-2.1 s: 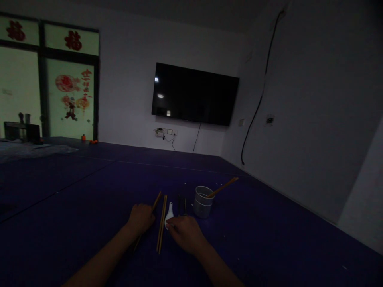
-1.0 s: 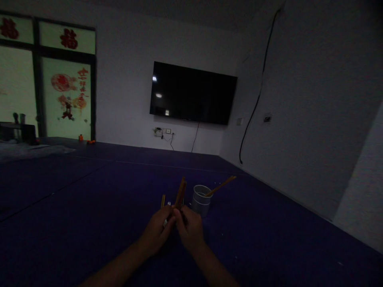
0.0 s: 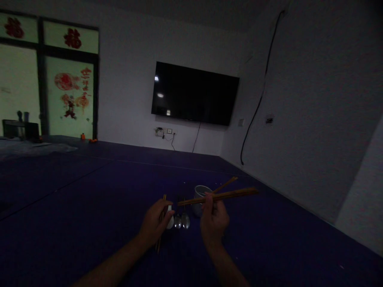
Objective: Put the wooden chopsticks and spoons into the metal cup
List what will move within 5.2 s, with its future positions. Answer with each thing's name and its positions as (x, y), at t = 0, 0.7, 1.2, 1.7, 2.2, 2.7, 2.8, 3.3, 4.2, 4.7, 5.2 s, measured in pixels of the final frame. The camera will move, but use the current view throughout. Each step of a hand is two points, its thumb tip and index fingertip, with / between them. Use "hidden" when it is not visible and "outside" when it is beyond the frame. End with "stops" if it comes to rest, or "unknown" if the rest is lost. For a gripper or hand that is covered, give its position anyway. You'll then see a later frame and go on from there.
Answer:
bunch of wooden chopsticks: (217, 197) (219, 190) (216, 191) (216, 192) (215, 190) stops
left hand: (173, 212)/(173, 207) (170, 209)/(167, 216) (170, 209)/(168, 216) (170, 210)/(167, 217) (170, 210)/(167, 217) (169, 210)/(167, 218) (169, 211)/(167, 218) (169, 210)/(167, 219) (162, 211)/(159, 216) (162, 214)/(159, 220) (165, 220)/(157, 225)
right hand: (208, 197)/(203, 195) (217, 187)/(215, 194) (214, 188)/(216, 192) (216, 188)/(215, 198) (212, 189)/(209, 195) (210, 189)/(209, 196) (210, 189)/(208, 197) (209, 189)/(208, 196) (209, 189)/(207, 197) (207, 192)/(203, 191) (171, 219)/(174, 224)

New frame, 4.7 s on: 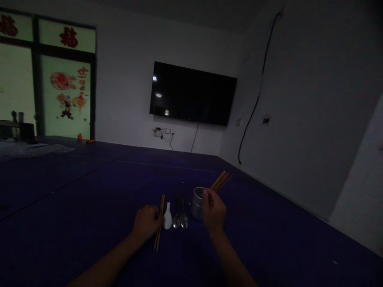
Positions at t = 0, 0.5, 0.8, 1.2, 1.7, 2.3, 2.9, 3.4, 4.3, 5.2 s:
bunch of wooden chopsticks: (160, 222) (160, 223) (160, 223) (159, 222) (156, 220) stops
left hand: (161, 214)/(157, 221) (164, 220)/(156, 225) (164, 224)/(158, 229) (164, 223)/(157, 228) (162, 223)/(155, 227) (155, 220)/(153, 224) (154, 217)/(152, 222) (157, 219)/(153, 223) stops
right hand: (206, 192)/(201, 190) (170, 219)/(173, 224) (169, 220)/(172, 225) stops

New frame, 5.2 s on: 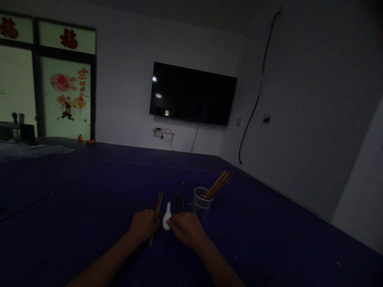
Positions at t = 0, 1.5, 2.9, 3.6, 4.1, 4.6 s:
bunch of wooden chopsticks: (156, 219) (176, 204) (181, 204) (238, 199) (220, 189) (215, 191)
left hand: (158, 220)/(154, 224) (169, 217)/(166, 221) (176, 225)/(175, 226) (175, 220)/(177, 204) (174, 222)/(176, 206) (175, 223)/(178, 208)
right hand: (169, 223)/(171, 227) (174, 209)/(172, 203) (177, 207)/(174, 205) (219, 195)/(213, 193) (215, 188)/(213, 193) (211, 193)/(213, 197)

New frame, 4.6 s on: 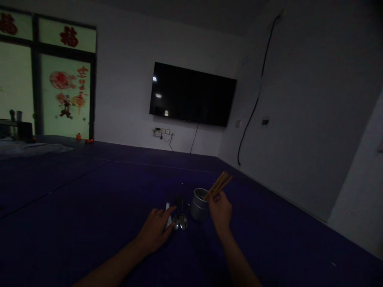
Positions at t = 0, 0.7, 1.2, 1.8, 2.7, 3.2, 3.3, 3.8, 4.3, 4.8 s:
left hand: (173, 224)/(177, 208) (173, 224)/(177, 209) (173, 225)/(177, 209) (172, 224)/(176, 213) (170, 223)/(170, 220) (169, 226)/(170, 218) (168, 225)/(170, 217) (169, 227)/(168, 214) (167, 226)/(167, 223) (167, 224)/(165, 225)
right hand: (210, 193)/(212, 198) (211, 191)/(213, 198) (214, 191)/(211, 200) (212, 190)/(209, 199) (216, 190)/(207, 202) (217, 190)/(207, 200) (218, 190)/(208, 199) (185, 203)/(181, 202) (169, 223)/(169, 226) (169, 223)/(168, 224)

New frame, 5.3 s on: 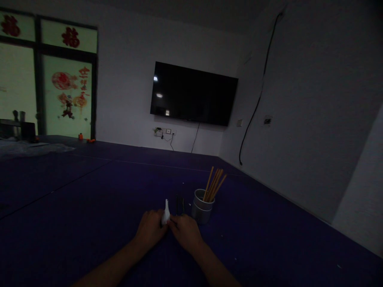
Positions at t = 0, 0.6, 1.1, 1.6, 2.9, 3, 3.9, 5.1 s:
white ceramic soup spoon: (166, 213) (166, 214) (181, 208) (182, 210) (182, 205) (182, 205) (216, 197) (211, 198)
left hand: (166, 223)/(165, 219) (166, 221)/(167, 221) (173, 220)/(179, 210) (174, 223)/(179, 216) (167, 215)/(176, 209) (167, 216)/(176, 211) (169, 217)/(173, 217) (170, 219)/(172, 222)
right hand: (169, 222)/(169, 225) (169, 219)/(167, 222) (185, 200)/(181, 214) (186, 199)/(184, 205) (186, 198)/(184, 205) (186, 199)/(184, 204) (221, 191)/(216, 193) (211, 193)/(209, 195)

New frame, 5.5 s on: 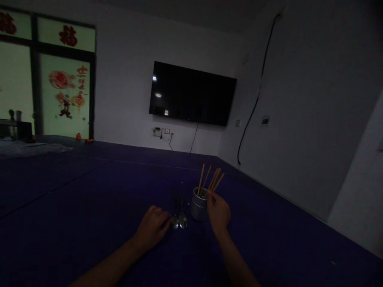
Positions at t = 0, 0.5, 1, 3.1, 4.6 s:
left hand: (169, 219)/(171, 222) (169, 220)/(170, 224) (170, 220)/(169, 225) (169, 227)/(173, 224) (171, 224)/(175, 221)
right hand: (209, 192)/(208, 193) (207, 192)/(210, 189) (181, 204)/(180, 204) (180, 223)/(183, 224) (178, 221)/(180, 224)

